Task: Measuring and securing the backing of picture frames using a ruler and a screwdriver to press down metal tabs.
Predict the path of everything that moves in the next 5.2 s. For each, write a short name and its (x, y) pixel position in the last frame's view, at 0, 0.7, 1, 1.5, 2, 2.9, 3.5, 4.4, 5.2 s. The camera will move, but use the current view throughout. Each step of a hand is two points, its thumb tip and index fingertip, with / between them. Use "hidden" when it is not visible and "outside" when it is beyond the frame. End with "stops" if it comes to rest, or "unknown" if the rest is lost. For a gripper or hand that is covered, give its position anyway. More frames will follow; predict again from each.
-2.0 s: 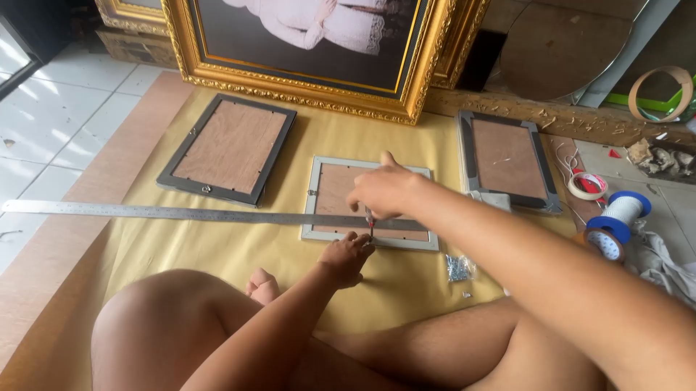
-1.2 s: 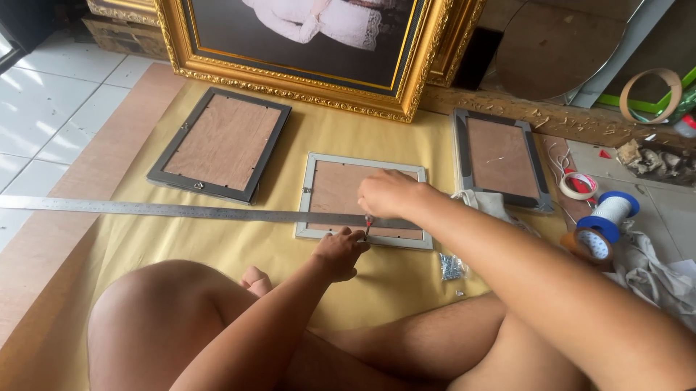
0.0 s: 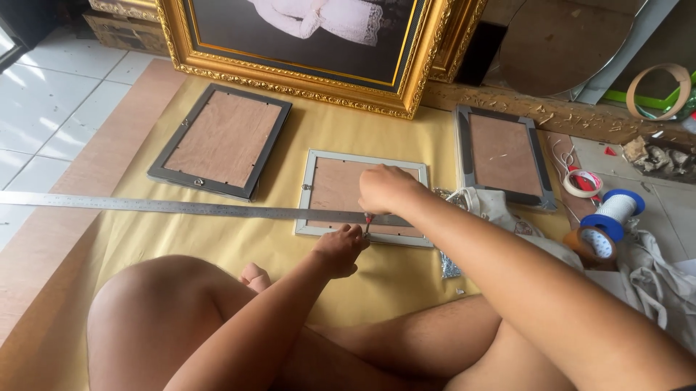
red-collared screwdriver: (369, 219) (374, 216) (371, 217) (370, 213) (375, 219) (369, 221) (368, 220) (364, 217) (354, 268)
left hand: (351, 268)/(362, 248) (352, 267)/(359, 249) (352, 268)/(360, 247) (353, 267)/(361, 248) (352, 269)/(362, 248) (355, 272)/(366, 243) (349, 263)/(363, 245) (349, 267)/(365, 241) (354, 221)/(358, 218)
right hand: (365, 198)/(371, 204) (376, 198)/(386, 206) (385, 204)/(373, 213) (384, 193)/(367, 197) (375, 203)/(386, 199) (381, 210)/(374, 219) (372, 213)/(367, 211) (359, 198)/(359, 203) (380, 280)/(373, 265)

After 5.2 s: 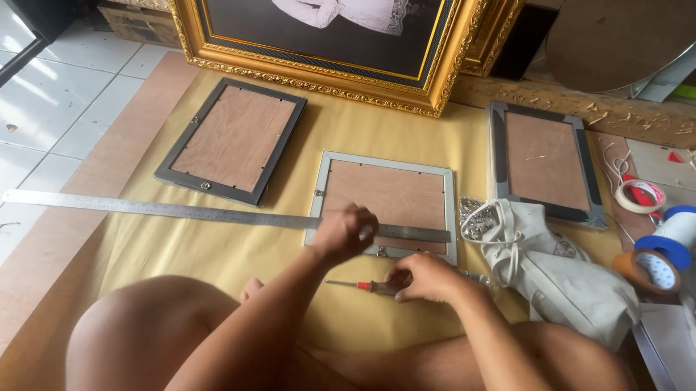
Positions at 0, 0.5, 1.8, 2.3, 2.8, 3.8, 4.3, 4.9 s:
long steel ruler: (226, 215) (226, 215) (224, 217) (227, 216) (223, 232) (235, 236) stops
silver picture frame with hangers: (384, 205) (384, 205) (384, 205) (384, 205) (384, 205) (385, 206) (381, 196) (426, 147)
left hand: (370, 234)/(374, 230) (379, 252)/(376, 255) (317, 201)/(315, 195) (357, 222)/(348, 220) (362, 255)/(349, 250) (331, 200)/(308, 201) (345, 192)/(345, 178) (367, 178)/(380, 180)
right hand: (395, 301)/(388, 283) (389, 252)/(390, 253) (385, 258)/(378, 247) (401, 234)/(397, 217) (409, 268)/(399, 263) (438, 223)/(451, 215) (447, 222)/(454, 218) (503, 188)/(453, 177)

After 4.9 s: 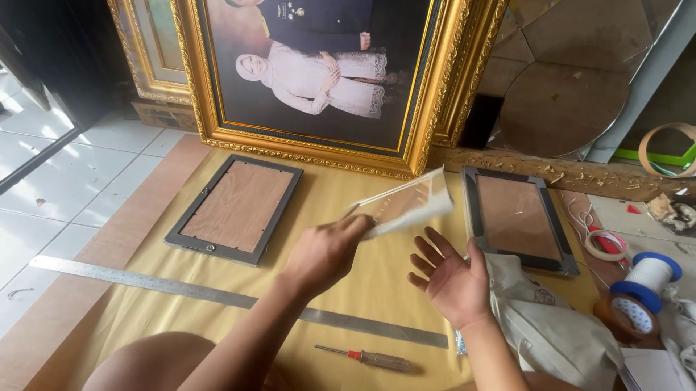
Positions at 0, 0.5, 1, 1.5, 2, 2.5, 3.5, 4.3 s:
silver picture frame with hangers: (399, 206) (376, 237) (257, 197) (256, 178) (273, 202) (238, 184) (230, 204) (231, 203)
left hand: (352, 234)/(363, 234) (332, 298)/(368, 241) (135, 217)/(141, 245) (192, 205)/(204, 207) (141, 175)/(205, 194) (135, 234)/(162, 227) (172, 230)/(182, 246) (183, 233)/(163, 231)
right hand: (470, 239)/(428, 231) (419, 259)/(416, 262) (297, 225)/(301, 224) (296, 223)/(290, 214) (353, 203)/(347, 213) (229, 220)/(231, 218) (206, 243)/(206, 251) (258, 249)/(262, 255)

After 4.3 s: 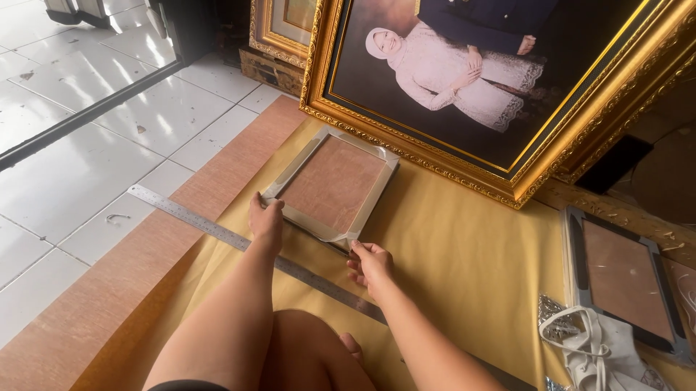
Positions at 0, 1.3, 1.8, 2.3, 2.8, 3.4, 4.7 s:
black picture frame with corner wraps: (623, 279) (623, 279) (623, 279) (623, 279) (623, 279) (615, 281) (631, 261)
left hand: (280, 203)/(257, 194) (286, 206)/(259, 199) (330, 198)/(303, 159) (501, 359)/(544, 325) (575, 292)/(558, 270) (577, 293)/(566, 299) (587, 278)/(579, 284)
right hand: (353, 241)/(353, 247) (355, 245)/(365, 236) (435, 265)/(433, 257) (676, 330)/(671, 319) (684, 368)/(663, 364) (681, 342)/(651, 351) (671, 299)/(671, 305)

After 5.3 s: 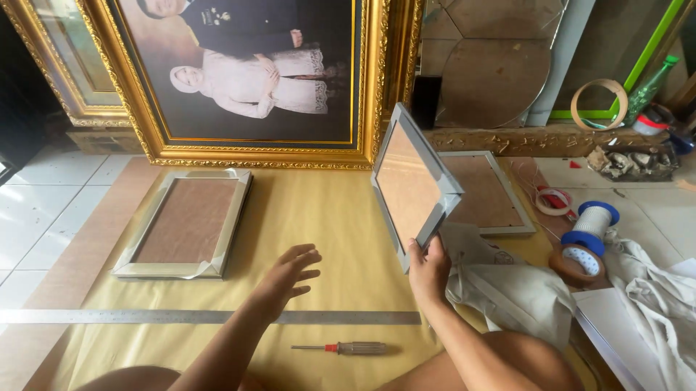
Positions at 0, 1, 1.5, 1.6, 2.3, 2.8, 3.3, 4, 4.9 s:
long steel ruler: (204, 317) (204, 317) (204, 317) (204, 317) (204, 317) (204, 317) (204, 317) (137, 315) (166, 290)
black picture frame with corner wraps: (410, 185) (321, 226) (319, 221) (322, 212) (332, 208) (323, 228) (324, 230) (325, 236) (325, 236)
left hand: (322, 251)/(314, 248) (287, 232)/(284, 243) (265, 224)/(268, 235) (258, 213)/(268, 219) (265, 212)/(284, 217) (272, 241)/(273, 253) (300, 272)/(284, 259) (277, 295)/(271, 292) (288, 276)/(282, 277)
right hand: (412, 241)/(418, 243) (346, 289)/(338, 268) (349, 273)/(353, 249) (358, 260)/(370, 241) (372, 258)/(376, 242) (377, 255)/(381, 241) (392, 264)/(391, 249) (371, 283)/(375, 278) (388, 268)/(388, 262)

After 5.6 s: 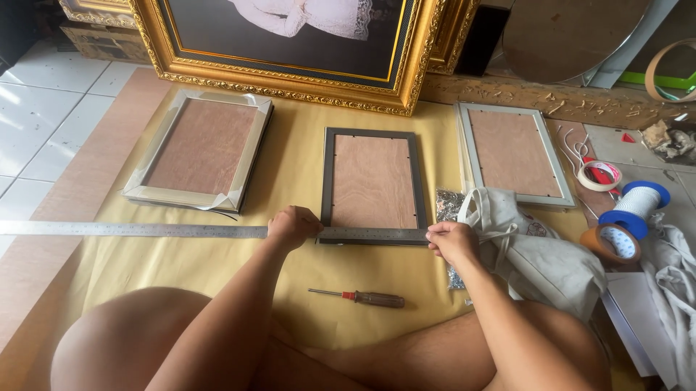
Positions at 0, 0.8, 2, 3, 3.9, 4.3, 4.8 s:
long steel ruler: (202, 231) (201, 228) (204, 247) stops
right hand: (431, 236)/(429, 229) (423, 252)/(427, 230) (438, 236)/(431, 224) (434, 233)/(430, 227) (432, 232)/(428, 228) (433, 233)/(429, 229) (383, 281)/(384, 268)

